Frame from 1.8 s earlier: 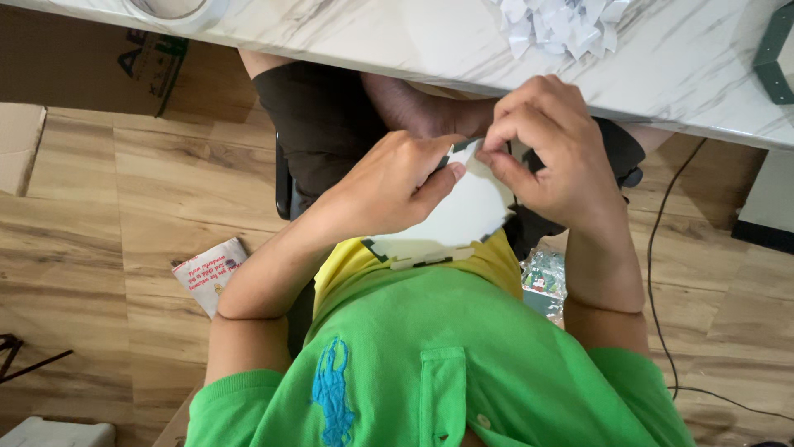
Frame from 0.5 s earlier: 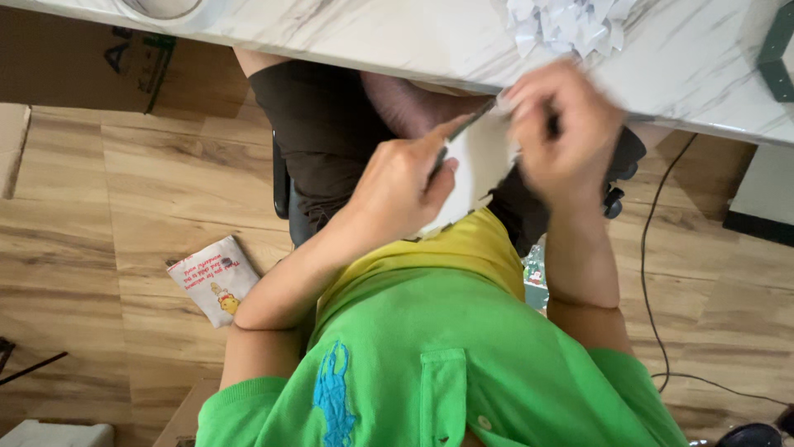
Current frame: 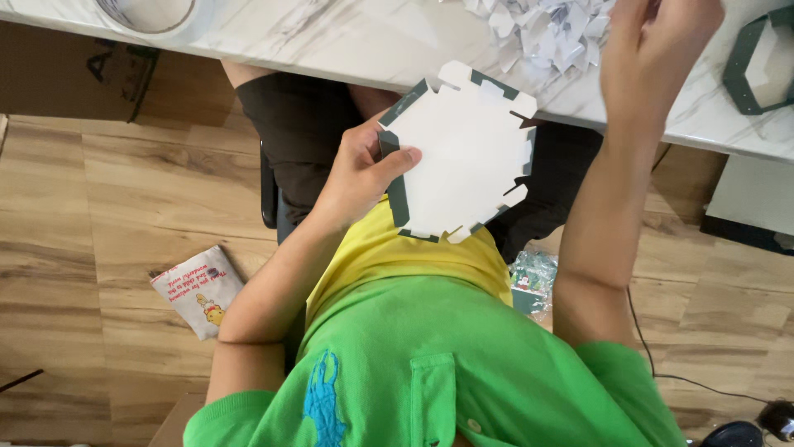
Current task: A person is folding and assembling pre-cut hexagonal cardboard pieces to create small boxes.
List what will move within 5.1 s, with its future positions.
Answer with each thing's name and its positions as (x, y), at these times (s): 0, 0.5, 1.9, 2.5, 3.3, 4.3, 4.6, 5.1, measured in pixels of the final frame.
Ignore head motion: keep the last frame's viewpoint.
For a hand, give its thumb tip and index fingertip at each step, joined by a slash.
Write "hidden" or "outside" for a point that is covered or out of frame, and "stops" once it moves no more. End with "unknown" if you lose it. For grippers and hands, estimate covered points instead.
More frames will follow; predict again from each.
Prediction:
green and white hexagonal cardboard box piece: (459, 154) (467, 162) (462, 162) (447, 190) (448, 217) (436, 166) (432, 201) (439, 203)
left hand: (421, 158)/(427, 130) (428, 167)/(431, 139) (450, 199)/(460, 163) (437, 187)/(430, 185) (460, 199)/(437, 202) (414, 119)/(412, 136) (411, 148)/(446, 146) (441, 153)/(433, 159)
right hand: outside/(655, 28) outside/(622, 16) (470, 161)/(473, 167) (464, 155)/(464, 155) (478, 177)/(473, 179) (519, 33)/(503, 19) (470, 170)/(443, 156) (455, 144)/(476, 163)

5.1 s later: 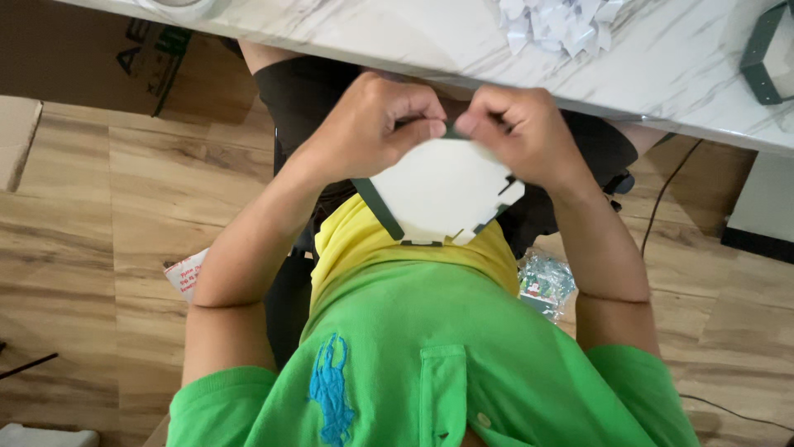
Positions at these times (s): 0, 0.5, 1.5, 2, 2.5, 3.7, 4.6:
green and white hexagonal cardboard box piece: (442, 184) (433, 185) (426, 204) (424, 198) (442, 136) (450, 175) (424, 146)
left hand: (444, 132)/(437, 138) (461, 147)/(422, 148) (453, 179)/(431, 173) (455, 167)/(429, 162) (430, 108)/(391, 121) (455, 127)/(442, 154) (399, 95)/(391, 118)
right hand: (459, 125)/(480, 146) (483, 128)/(488, 128) (475, 156)/(489, 157) (476, 140)/(481, 144) unknown

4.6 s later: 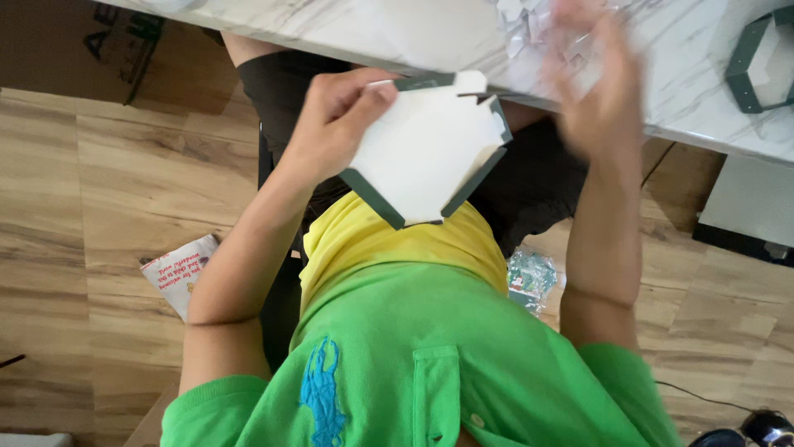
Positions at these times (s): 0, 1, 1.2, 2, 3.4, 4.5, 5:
green and white hexagonal cardboard box piece: (422, 149) (373, 144) (388, 153) (404, 164) (428, 130) (480, 98) (450, 142)
left hand: (396, 95)/(388, 119) (415, 93)/(370, 103) (431, 103)/(381, 112) (434, 115)/(405, 112) (438, 80)/(423, 93) (427, 137)/(429, 157) (398, 139)/(375, 164)
right hand: (558, 67)/(565, 9) (431, 71)/(436, 73) (446, 76)/(448, 87) (484, 97)/(478, 99) (552, 17)/(543, 44) (677, 70)/(596, 78) (527, 104)/(498, 101)

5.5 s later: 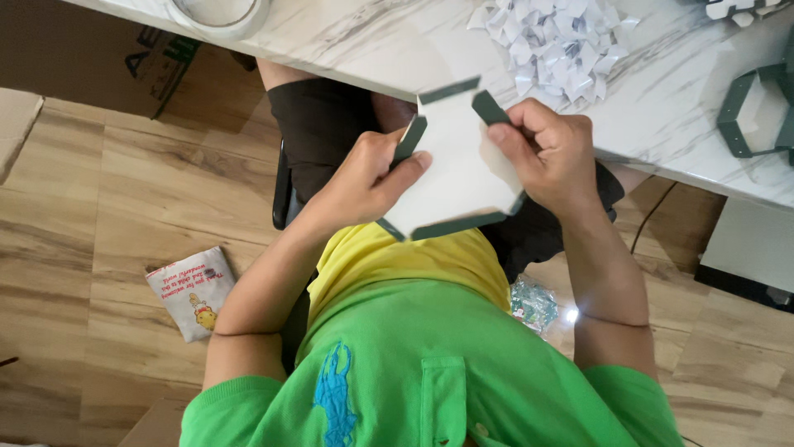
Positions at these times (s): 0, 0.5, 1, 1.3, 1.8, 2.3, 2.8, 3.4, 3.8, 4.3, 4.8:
green and white hexagonal cardboard box piece: (452, 166) (472, 171) (449, 173) (449, 185) (453, 219) (445, 230) (437, 241) (444, 242) (451, 220) (458, 165) (443, 189)
left hand: (429, 166)/(409, 184) (436, 182)/(435, 208) (442, 167)/(419, 199) (448, 184)/(426, 169) (453, 196)/(466, 186) (448, 198)/(439, 174) (457, 206)/(475, 198) (452, 241)/(474, 194) (458, 185)/(469, 187) (433, 166)/(439, 146) (415, 184)/(427, 129)
right hand: (499, 135)/(504, 146) (520, 133)/(522, 147) (498, 173)/(480, 137) (486, 186)/(501, 142) (487, 204)/(471, 177) (486, 203)/(486, 194) (482, 229)/(477, 209) (476, 225)/(476, 202) (479, 193)/(487, 188) (503, 188)/(519, 206) (479, 194)/(482, 174)

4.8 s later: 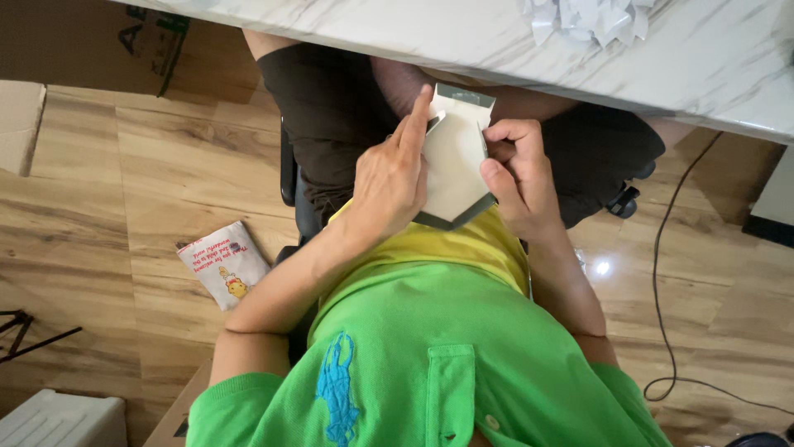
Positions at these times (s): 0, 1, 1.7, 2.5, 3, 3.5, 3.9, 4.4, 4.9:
green and white hexagonal cardboard box piece: (452, 164) (445, 205) (441, 218) (438, 226) (449, 215) (469, 149) (465, 190) (456, 210) (454, 230)
left hand: (419, 160)/(429, 97) (452, 174)/(453, 135) (461, 187)/(457, 177) (455, 216)/(475, 191) (455, 174)/(467, 179) (439, 162)/(415, 112) (441, 183)/(459, 164) (455, 184)/(461, 179) (456, 203)/(471, 206)
right hand: (493, 167)/(496, 144) (492, 187)/(514, 160) (495, 196)/(506, 191) (486, 204)/(487, 193) (497, 185)/(489, 173) (495, 185)/(534, 128) (510, 182)/(506, 143) (491, 194)/(511, 163) (490, 219)/(497, 213)

